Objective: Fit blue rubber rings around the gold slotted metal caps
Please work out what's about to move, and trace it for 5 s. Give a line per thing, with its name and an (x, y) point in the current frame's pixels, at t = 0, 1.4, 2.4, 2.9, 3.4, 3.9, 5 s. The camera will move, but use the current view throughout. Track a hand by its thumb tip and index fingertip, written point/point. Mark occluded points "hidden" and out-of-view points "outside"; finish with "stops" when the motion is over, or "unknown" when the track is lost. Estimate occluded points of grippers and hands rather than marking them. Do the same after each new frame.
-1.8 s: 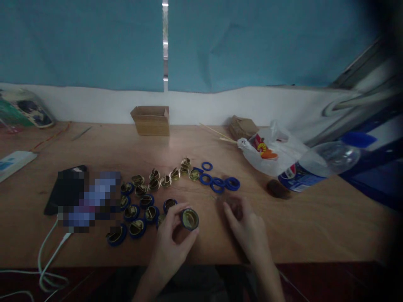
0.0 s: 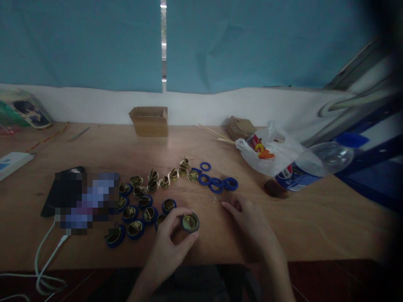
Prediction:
gold cap with blue ring: (190, 222) (188, 231) (193, 237) (195, 238) (190, 234) (191, 228) (186, 231)
left hand: (194, 232)/(192, 216) (182, 238)/(191, 225) (184, 241)/(191, 234) (195, 245)/(193, 223) (190, 243)/(185, 221) (193, 238)/(185, 215) (183, 235)/(189, 223)
right hand: (226, 201)/(232, 209) (202, 220)/(201, 235) (196, 226)/(203, 242) (199, 219)/(203, 237) (192, 216)/(197, 238) (203, 226)/(202, 239) (188, 239)/(190, 241)

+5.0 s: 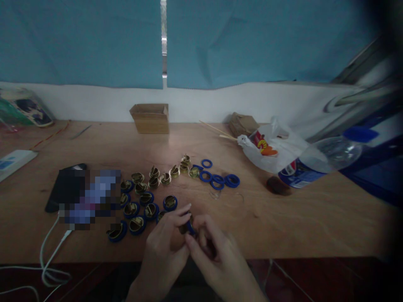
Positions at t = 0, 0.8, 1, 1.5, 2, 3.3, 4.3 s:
gold cap with blue ring: (187, 226) (192, 224) (190, 222) (175, 210) stops
blue rubber ring: (217, 184) (217, 184) (216, 184) (222, 186) (203, 218) (198, 222) (199, 222)
left hand: (184, 231)/(190, 219) (193, 229)/(200, 222) (189, 225)/(196, 222) (171, 223)/(184, 213) (201, 232)/(199, 209) (196, 232)/(198, 214) (197, 232)/(199, 214)
right hand: (189, 235)/(191, 236) (225, 207)/(224, 208) (222, 192)/(221, 192) (223, 194)/(221, 194) (210, 216)/(206, 219) (237, 198)/(239, 201) (235, 196)/(241, 204)

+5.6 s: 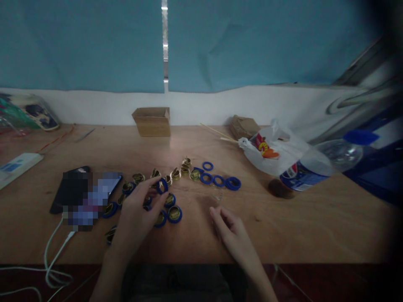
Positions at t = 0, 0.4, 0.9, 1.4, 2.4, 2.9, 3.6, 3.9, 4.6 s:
blue rubber ring: (162, 185) (167, 177) (170, 179) (170, 180) (196, 216) (201, 221) (199, 226) (200, 223) (197, 216)
gold slotted metal cap: (168, 180) (168, 179) (168, 178) (167, 177) (193, 218) (196, 219) (196, 225) (198, 223) (197, 218)
left hand: (166, 193)/(161, 178) (169, 178)/(171, 174) (168, 184)/(171, 178) (169, 179)/(167, 179) (189, 219)/(193, 222) (193, 224)/(199, 226) (190, 224)/(196, 220) (188, 225)/(194, 218) (188, 223)/(191, 221)
right hand: (211, 208)/(219, 226) (211, 208)/(219, 226) (210, 209)/(219, 226) (210, 209)/(218, 227) (202, 220)/(207, 218) (203, 223)/(205, 226) (204, 225)/(205, 228) (203, 223)/(207, 224) (204, 220)/(204, 221)

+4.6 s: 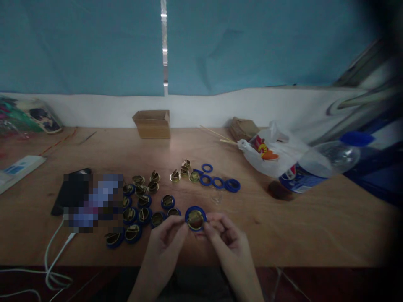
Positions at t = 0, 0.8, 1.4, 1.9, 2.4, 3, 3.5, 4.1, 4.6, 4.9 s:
blue rubber ring: (195, 218) (194, 229) (193, 223) (192, 220) (186, 227) (189, 232) (191, 234) (189, 236) (178, 240) (183, 242)
gold slotted metal cap: (195, 220) (193, 232) (195, 225) (188, 224) (188, 227) (191, 232) (192, 234) (191, 235) (179, 241) (183, 244)
left hand: (186, 225)/(190, 223) (184, 222)/(191, 226) (189, 231)/(194, 224) (190, 224)/(192, 212) (188, 232)/(189, 212) (189, 231)/(194, 216) (193, 238)/(197, 220) (186, 230)/(196, 222) (174, 232)/(184, 235) (175, 238)/(186, 240)
right hand: (203, 222)/(203, 223) (201, 226)/(203, 234) (201, 220)/(200, 226) (200, 236)/(195, 226) (208, 234)/(206, 234) (204, 217)/(205, 231) (199, 226)/(202, 234) (195, 243)/(203, 246) (193, 246)/(183, 256) (198, 244)/(184, 253)

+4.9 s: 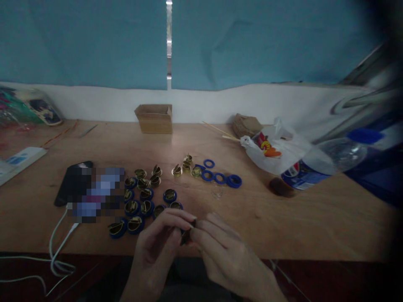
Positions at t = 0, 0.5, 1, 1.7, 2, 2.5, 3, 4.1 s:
gold cap with blue ring: (176, 206) (176, 206) (176, 206) (176, 206) (176, 206) (176, 206) (189, 209) (183, 202)
blue rubber ring: (186, 234) (182, 232) (179, 225) (181, 216) (183, 225) hidden hidden hidden
gold slotted metal cap: (186, 236) (183, 233) (180, 226) (179, 217) (182, 225) hidden hidden hidden
left hand: (178, 229)/(190, 232) (175, 228)/(183, 227) (169, 216)/(179, 213) (181, 223)/(183, 218) (184, 225)/(194, 219) (186, 225)/(196, 226) (204, 232)/(214, 232) (175, 220)/(184, 220)
right hand: (201, 236)/(187, 245) (192, 241)/(181, 248) (191, 236)/(193, 228) (187, 239)/(181, 228) (204, 219)/(198, 216) (220, 210)/(216, 212) (217, 209)/(213, 214) (191, 213)/(187, 199)

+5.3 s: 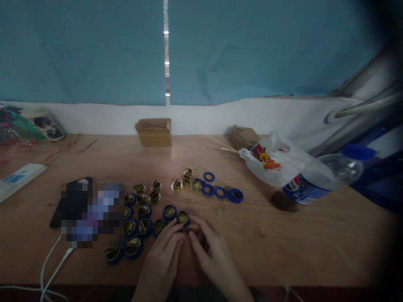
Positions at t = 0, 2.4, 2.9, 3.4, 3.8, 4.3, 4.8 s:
gold slotted metal cap: (154, 196) (154, 196) (154, 196) (154, 196) (154, 196) (158, 196) (172, 206)
left hand: (176, 243)/(187, 237) (177, 245)/(186, 239) (177, 247)/(186, 240) (150, 229)/(157, 218) (156, 195)/(157, 189) (158, 199)/(159, 196) (176, 206)/(167, 203)

